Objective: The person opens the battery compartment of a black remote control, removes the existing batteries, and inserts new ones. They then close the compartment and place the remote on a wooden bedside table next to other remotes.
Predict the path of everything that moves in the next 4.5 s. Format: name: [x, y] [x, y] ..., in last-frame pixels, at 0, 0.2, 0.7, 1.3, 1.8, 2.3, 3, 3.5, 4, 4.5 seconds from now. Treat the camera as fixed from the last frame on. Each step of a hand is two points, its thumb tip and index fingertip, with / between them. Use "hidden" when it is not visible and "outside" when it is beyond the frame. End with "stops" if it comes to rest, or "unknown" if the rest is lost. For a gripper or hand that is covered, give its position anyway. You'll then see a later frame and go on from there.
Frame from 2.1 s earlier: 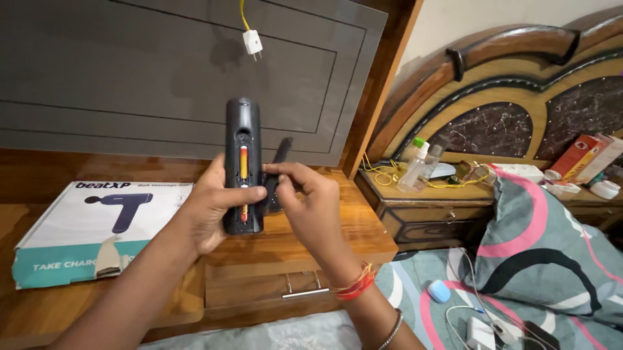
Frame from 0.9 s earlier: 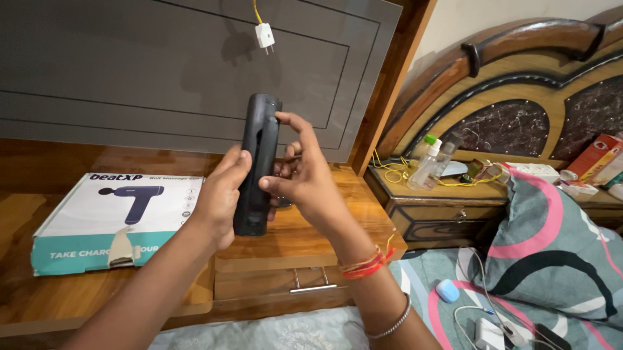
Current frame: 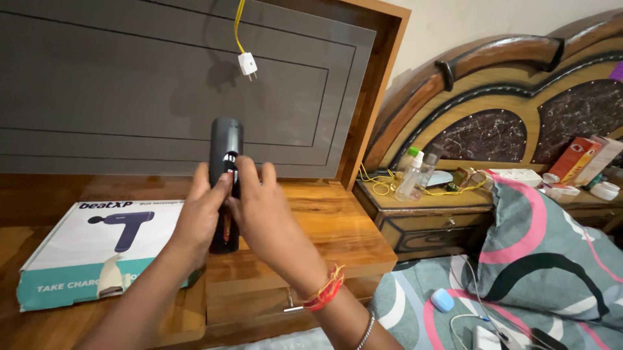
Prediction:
black remote control with rounded back: [225, 183] [223, 190] [224, 212] [223, 223] [250, 224] [324, 217] [357, 323] outside outside outside
narrow black battery cover: [232, 177] hidden hidden hidden hidden hidden hidden outside outside outside
left hand: [225, 176]/[230, 176] [221, 178]/[226, 177] [234, 209]/[228, 202] [241, 226]/[223, 214] [269, 229]/[250, 213] [333, 215]/[322, 207] [370, 308]/[356, 305] outside outside outside
right hand: [229, 197]/[237, 160] [225, 196]/[249, 162] [241, 217]/[245, 201] [247, 231]/[249, 227] [276, 226]/[278, 218] [341, 233]/[343, 218] [392, 326]/[384, 323] outside outside [318, 347]/[325, 349]

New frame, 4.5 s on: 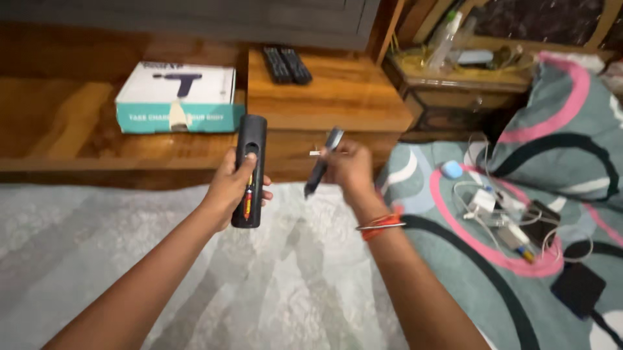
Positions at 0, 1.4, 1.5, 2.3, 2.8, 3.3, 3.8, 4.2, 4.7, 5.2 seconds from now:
black remote control with rounded back: [249, 172] [377, 55] [386, 57] [413, 55] [425, 69] [389, 57] [382, 56] [349, 37] [383, 73] [380, 71]
narrow black battery cover: [323, 162] outside outside [611, 9] [509, 38] [414, 53] [465, 17] [440, 16] [498, 4] [415, 36]
left hand: [253, 154]/[254, 160] [386, 14]/[390, 31] [396, 13]/[402, 31] [416, 13]/[420, 38] [417, 25]/[441, 34] [373, 35]/[391, 34] [406, 50]/[392, 35] [388, 27]/[362, 13] [363, 22]/[411, 73] [379, 33]/[397, 49]
right hand: [321, 161]/[327, 164] [398, 66]/outside [401, 69]/outside [474, 42]/[488, 22] [476, 55]/[493, 18] [392, 73]/[420, 40] [403, 84]/[415, 41] [434, 72]/[439, 72] [491, 34]/outside [408, 56]/[421, 10]

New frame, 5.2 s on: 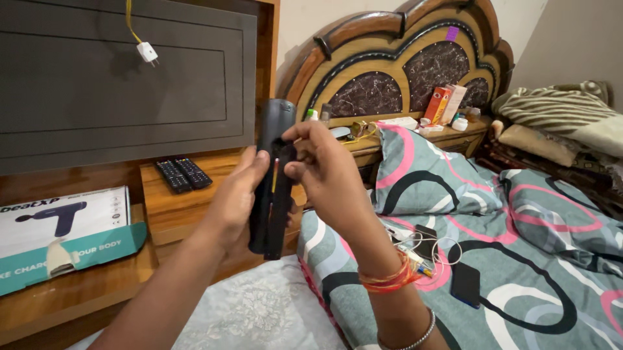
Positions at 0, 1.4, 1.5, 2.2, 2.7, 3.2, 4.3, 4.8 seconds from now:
black remote control with rounded back: [272, 178] [224, 161] [221, 163] [174, 175] [71, 157] [32, 174] [98, 155] [140, 119]
narrow black battery cover: [280, 201] [227, 182] [225, 182] [180, 184] [92, 167] [53, 185] [165, 141] [201, 121]
left hand: [264, 153]/[280, 160] [218, 151]/[226, 150] [214, 153]/[223, 152] [173, 160]/[182, 158] [52, 150]/[73, 146] [24, 160]/[36, 163] [99, 135]/[103, 142] [127, 99]/[139, 107]
right hand: [289, 167]/[288, 139] [225, 202]/[227, 151] [223, 205]/[224, 150] [182, 193]/[184, 153] [112, 187]/[128, 191] [64, 206]/[87, 200] [173, 135]/[174, 147] [199, 132]/[198, 134]

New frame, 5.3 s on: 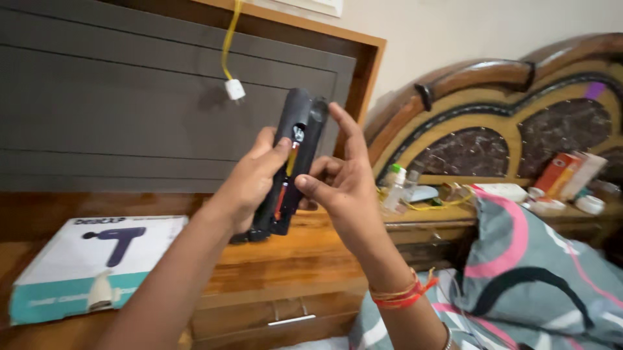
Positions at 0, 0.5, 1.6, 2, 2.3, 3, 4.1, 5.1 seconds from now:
black remote control with rounded back: [281, 162] [263, 154] [227, 158] [226, 158] [228, 163] [226, 170] [236, 153] [237, 186]
narrow black battery cover: [303, 160] [286, 161] [235, 164] [233, 169] [239, 164] [230, 182] [244, 153] [242, 148]
left hand: [287, 136]/[295, 142] [261, 131]/[271, 140] [218, 134]/[234, 135] [222, 135]/[232, 136] [226, 140]/[233, 142] [222, 141]/[232, 153] [230, 143]/[254, 144] [197, 125]/[245, 144]
right hand: [298, 182]/[334, 112] [274, 183]/[314, 103] [228, 203]/[269, 118] [224, 207]/[249, 124] [228, 192]/[263, 117] [222, 205]/[240, 119] [243, 159]/[266, 172] [254, 172]/[255, 129]

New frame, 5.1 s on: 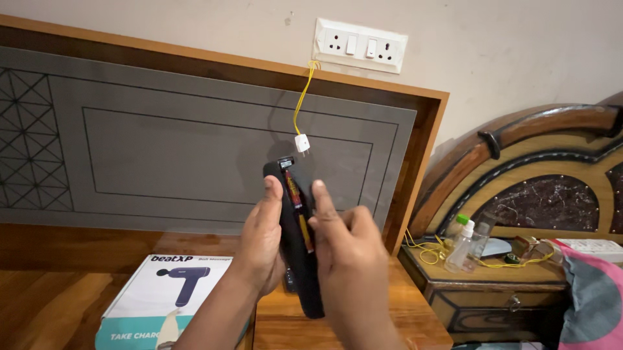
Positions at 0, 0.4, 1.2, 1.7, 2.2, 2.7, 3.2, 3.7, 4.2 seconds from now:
black remote control with rounded back: [298, 237] [291, 230] [281, 229] [275, 224] [282, 233] [272, 221] [273, 218] [280, 225] [283, 235]
narrow black battery cover: [308, 202] [298, 203] [285, 219] [282, 222] [286, 219] [282, 236] [282, 236] [288, 231] [300, 226]
left hand: [265, 179]/[306, 195] [267, 185]/[305, 195] [254, 182]/[298, 176] [243, 177]/[292, 168] [253, 183]/[299, 178] [233, 171]/[293, 162] [235, 172]/[294, 165] [246, 179]/[295, 170] [246, 173]/[293, 164]
right hand: [318, 225]/[321, 185] [306, 235]/[308, 190] [293, 245]/[290, 198] [292, 250]/[290, 200] [293, 249]/[296, 201] [286, 266]/[289, 222] [286, 266]/[290, 222] [295, 256]/[297, 215] [304, 250]/[311, 210]

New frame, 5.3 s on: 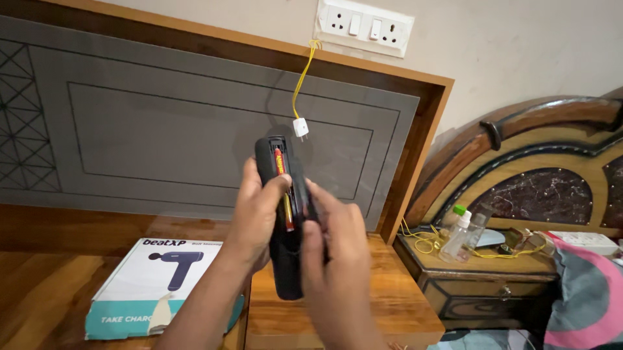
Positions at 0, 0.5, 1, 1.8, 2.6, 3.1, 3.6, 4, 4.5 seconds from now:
black remote control with rounded back: [283, 217] [285, 212] [287, 216] [280, 213] [287, 226] [285, 228] [281, 235] [288, 248] [288, 255]
narrow black battery cover: [303, 207] [290, 210] [294, 210] [286, 207] [326, 198] [306, 204] [295, 211] [299, 227] [298, 232]
left hand: [282, 174]/[282, 165] [265, 170]/[290, 172] [267, 171]/[292, 171] [261, 168]/[283, 162] [267, 163]/[295, 178] [275, 166]/[300, 167] [305, 190]/[305, 186] [312, 204]/[308, 185] [304, 195]/[305, 188]
right hand: [313, 224]/[316, 189] [293, 235]/[308, 194] [294, 232]/[305, 192] [288, 227]/[297, 186] [327, 208]/[327, 202] [302, 219]/[307, 216] [292, 234]/[322, 219] [318, 191]/[310, 180] [309, 202]/[307, 179]

